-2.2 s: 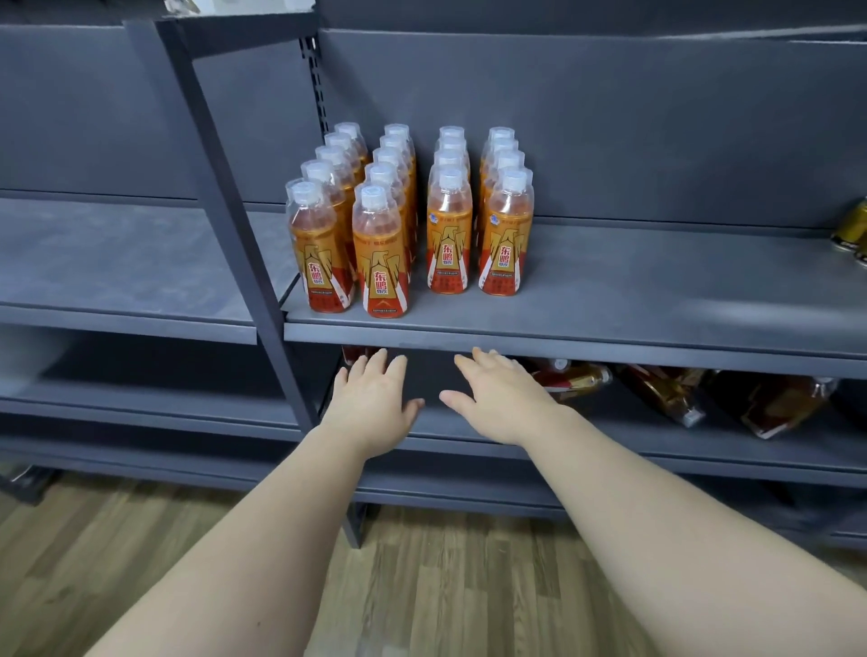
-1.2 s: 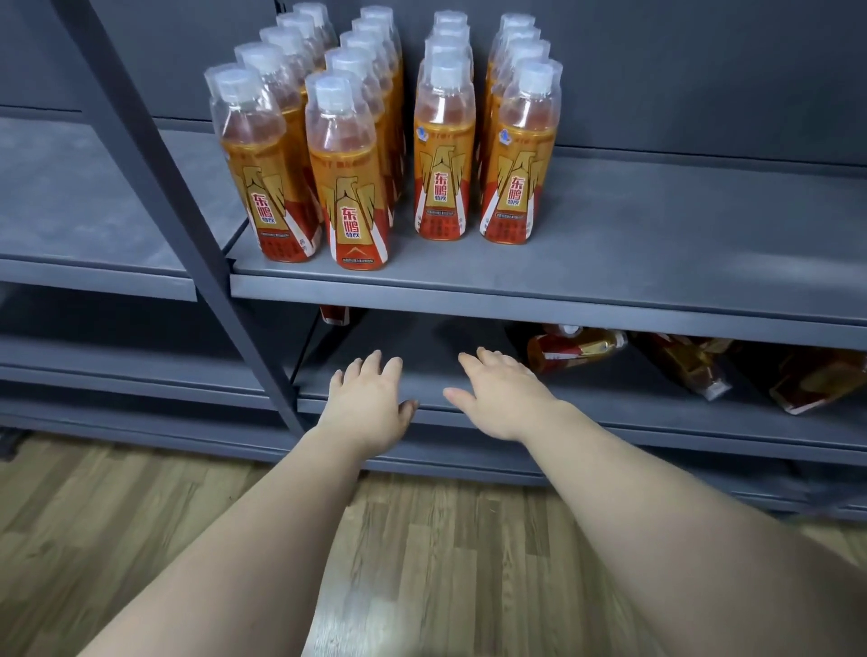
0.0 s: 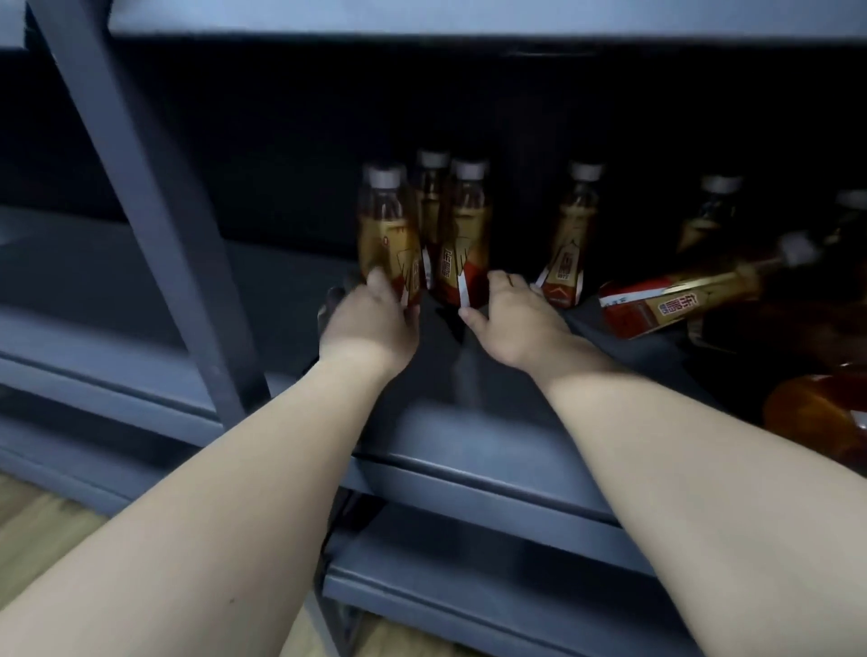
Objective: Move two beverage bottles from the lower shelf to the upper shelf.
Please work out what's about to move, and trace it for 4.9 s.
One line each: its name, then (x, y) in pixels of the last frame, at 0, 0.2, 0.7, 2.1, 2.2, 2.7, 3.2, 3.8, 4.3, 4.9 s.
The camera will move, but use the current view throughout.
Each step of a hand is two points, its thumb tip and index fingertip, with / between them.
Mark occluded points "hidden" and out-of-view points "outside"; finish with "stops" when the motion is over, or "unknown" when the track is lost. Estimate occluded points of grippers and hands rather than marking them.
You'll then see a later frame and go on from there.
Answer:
orange energy drink bottle: (389, 241) (389, 241) (387, 241) (415, 261) (415, 263) (439, 279) (442, 310) hidden hidden hidden
orange energy drink bottle: (465, 236) (465, 236) (452, 239) (480, 272) (484, 274) (516, 285) (637, 329) hidden hidden hidden
left hand: (412, 304)/(377, 286) (418, 281)/(360, 259) (416, 282)/(366, 250) (458, 294)/(402, 250) (451, 294)/(402, 251) (473, 329)/(418, 275) (479, 453)/(401, 327) unknown
right hand: (462, 306)/(488, 283) (455, 295)/(492, 268) (421, 263)/(467, 253) (456, 286)/(502, 261) (459, 284)/(505, 259) (474, 317)/(521, 279) (509, 447)/(585, 360) unknown

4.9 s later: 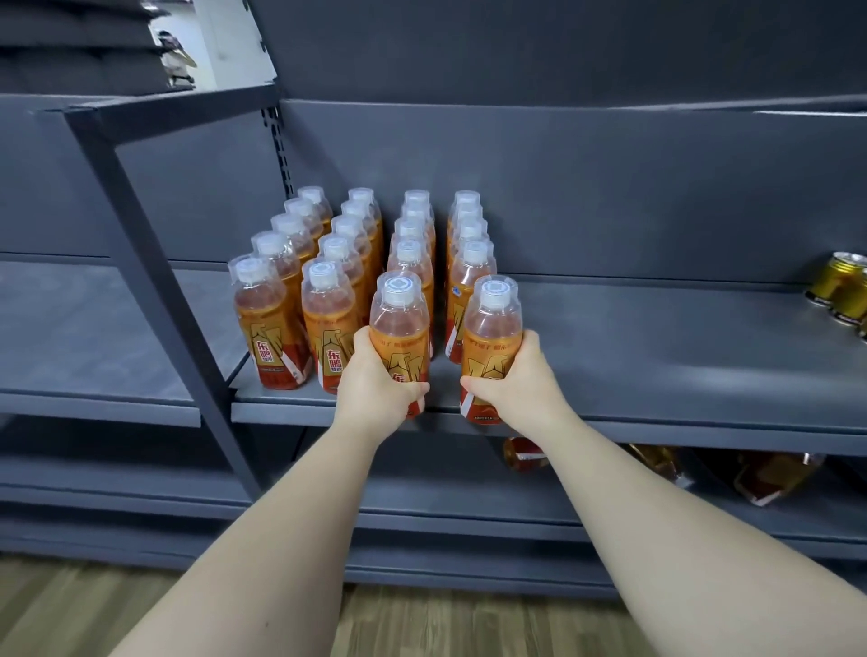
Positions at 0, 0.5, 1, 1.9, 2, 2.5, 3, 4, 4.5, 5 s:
orange energy drink bottle: (400, 344) (408, 335) (411, 332) (410, 332) (410, 332) (421, 325) stops
orange energy drink bottle: (490, 350) (482, 337) (480, 334) (480, 334) (479, 333) (487, 327) stops
left hand: (428, 378)/(380, 327) (429, 363)/(387, 315) (435, 359)/(391, 314) (432, 362)/(390, 318) (433, 363)/(387, 316) (426, 373)/(385, 335) (415, 448)/(394, 398) (321, 514)/(313, 462) (345, 505)/(332, 458) (376, 491)/(360, 458)
right hand: (459, 375)/(503, 335) (448, 355)/(493, 319) (446, 354)/(492, 314) (447, 358)/(494, 318) (447, 358)/(493, 320) (451, 376)/(504, 344) (433, 449)/(449, 410) (351, 511)/(381, 458) (376, 499)/(399, 455) (400, 482)/(415, 450)

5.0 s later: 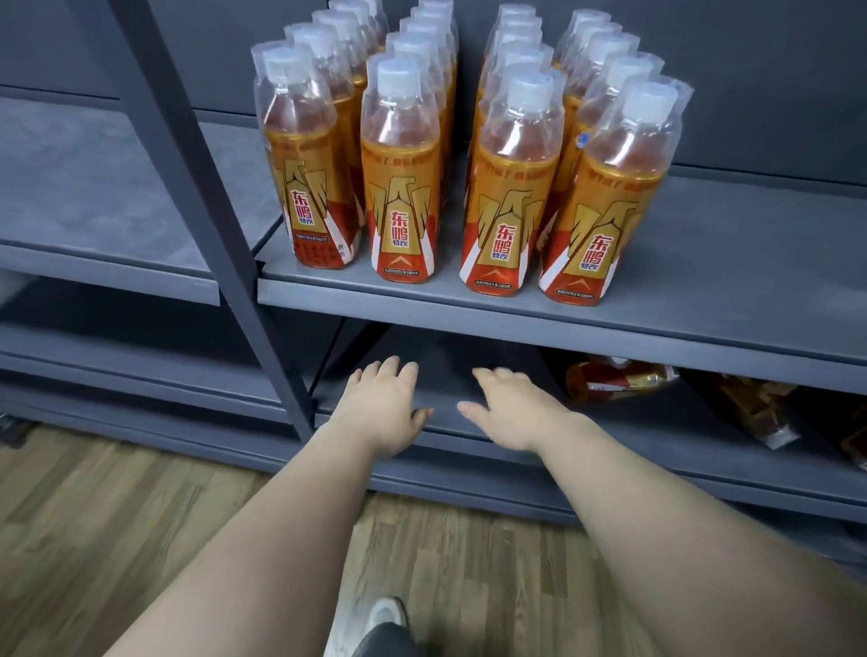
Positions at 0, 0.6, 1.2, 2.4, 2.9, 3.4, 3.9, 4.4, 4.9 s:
orange energy drink bottle: hidden (387, 276) (387, 276) (389, 271) (401, 298) (410, 329) (402, 390) (393, 437) (484, 381)
orange energy drink bottle: hidden (469, 284) (469, 284) (455, 274) (448, 295) (457, 334) (469, 398) (498, 462) (682, 425)
left hand: (430, 405)/(409, 366) (420, 339)/(407, 308) (413, 313)/(401, 295) (412, 275)/(378, 264) (424, 300)/(390, 285) (436, 337)/(400, 321) (429, 418)/(395, 389) (434, 458)/(392, 413) (525, 415)/(458, 343)
right hand: (461, 399)/(476, 364) (442, 333)/(453, 313) (454, 302)/(478, 288) (441, 276)/(485, 262) (431, 293)/(460, 285) (439, 336)/(472, 317) (444, 423)/(481, 393) (459, 469)/(519, 428) (566, 421)/(673, 366)

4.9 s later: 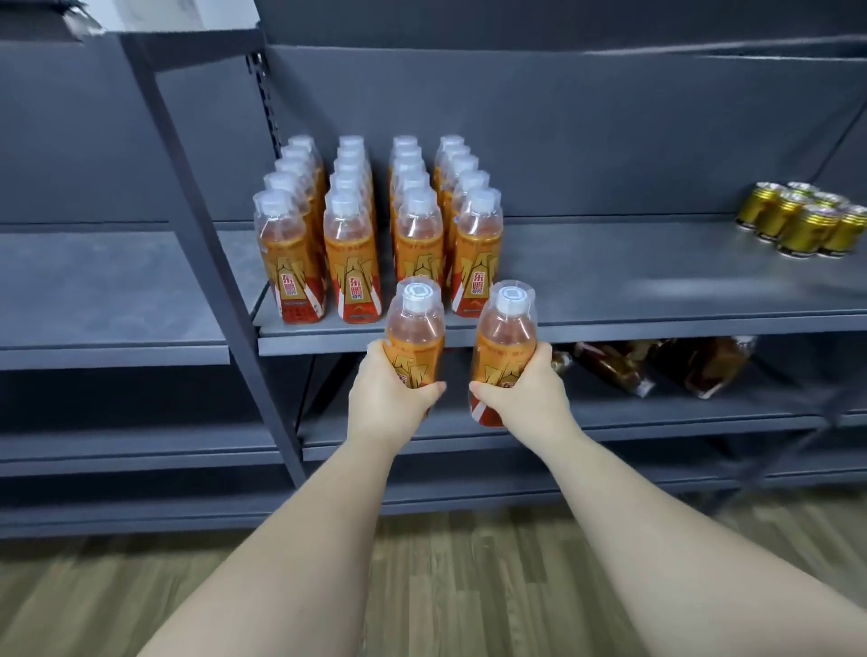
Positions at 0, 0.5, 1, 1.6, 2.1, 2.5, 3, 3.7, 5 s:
orange energy drink bottle: (415, 345) (528, 281) (573, 224) (523, 194) (508, 190) (502, 187) (496, 186) stops
orange energy drink bottle: (504, 352) (603, 276) (642, 226) (588, 196) (560, 189) (547, 187) (542, 186) (538, 186) (533, 188)
left hand: (448, 379)/(403, 347) (554, 312)/(509, 282) (595, 247)/(547, 227) (543, 213)/(504, 201) (525, 209)/(492, 200) (519, 204)/(488, 193) (513, 204)/(481, 192) stops
right hand: (471, 379)/(521, 338) (565, 300)/(609, 271) (611, 248)/(645, 222) (564, 217)/(593, 197) (540, 212)/(565, 192) (529, 208)/(551, 190) (523, 205)/(549, 189) (520, 204)/(544, 189) (517, 209)/(540, 191)

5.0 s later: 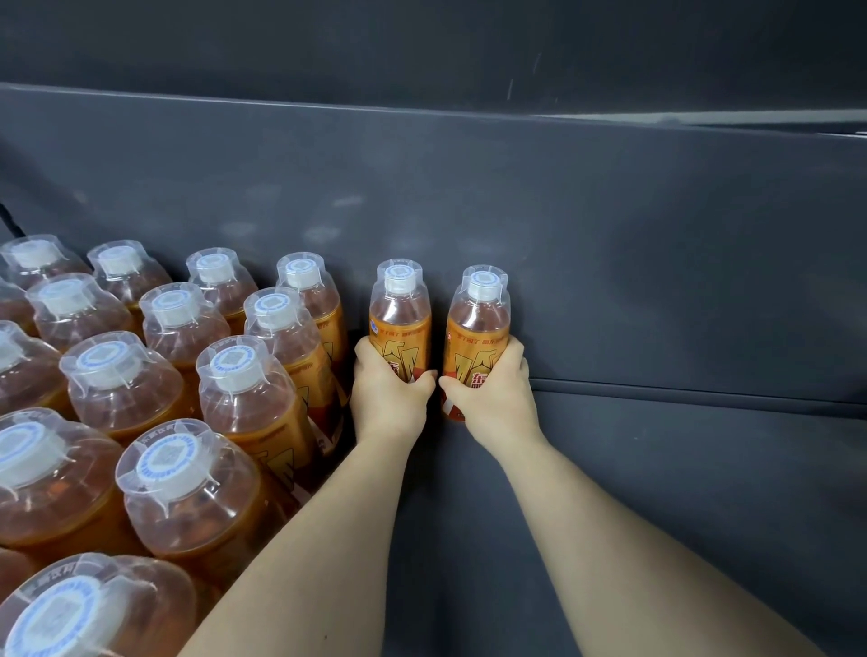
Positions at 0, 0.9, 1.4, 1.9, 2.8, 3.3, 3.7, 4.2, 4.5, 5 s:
left hand: (431, 368)/(379, 340) (439, 415)/(399, 386) (474, 565)/(438, 477) outside outside outside outside outside outside outside/(343, 631)
right hand: (442, 374)/(497, 337) (473, 414)/(500, 392) (479, 532)/(510, 469) outside outside outside outside outside outside outside

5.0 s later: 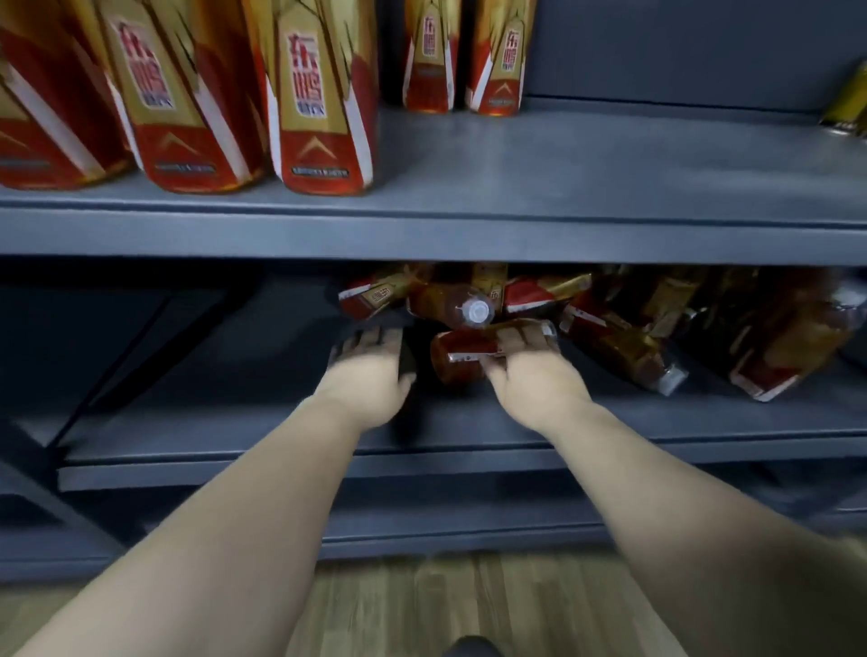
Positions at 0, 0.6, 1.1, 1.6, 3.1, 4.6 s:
orange energy drink bottle: (451, 303) (451, 303) (463, 312) (454, 307) (414, 317) (411, 316)
orange energy drink bottle: (488, 351) (488, 351) (485, 354) (483, 354) (479, 354) (468, 328)
left hand: (409, 372)/(392, 326) (426, 326)/(434, 269) (446, 321)/(465, 279) (456, 309)/(448, 261) (421, 315)/(396, 277) (417, 315)/(393, 277)
right hand: (483, 360)/(500, 339) (509, 329)/(518, 319) (505, 332)/(508, 318) (481, 326)/(511, 306) (460, 325)/(509, 305) (441, 330)/(513, 266)

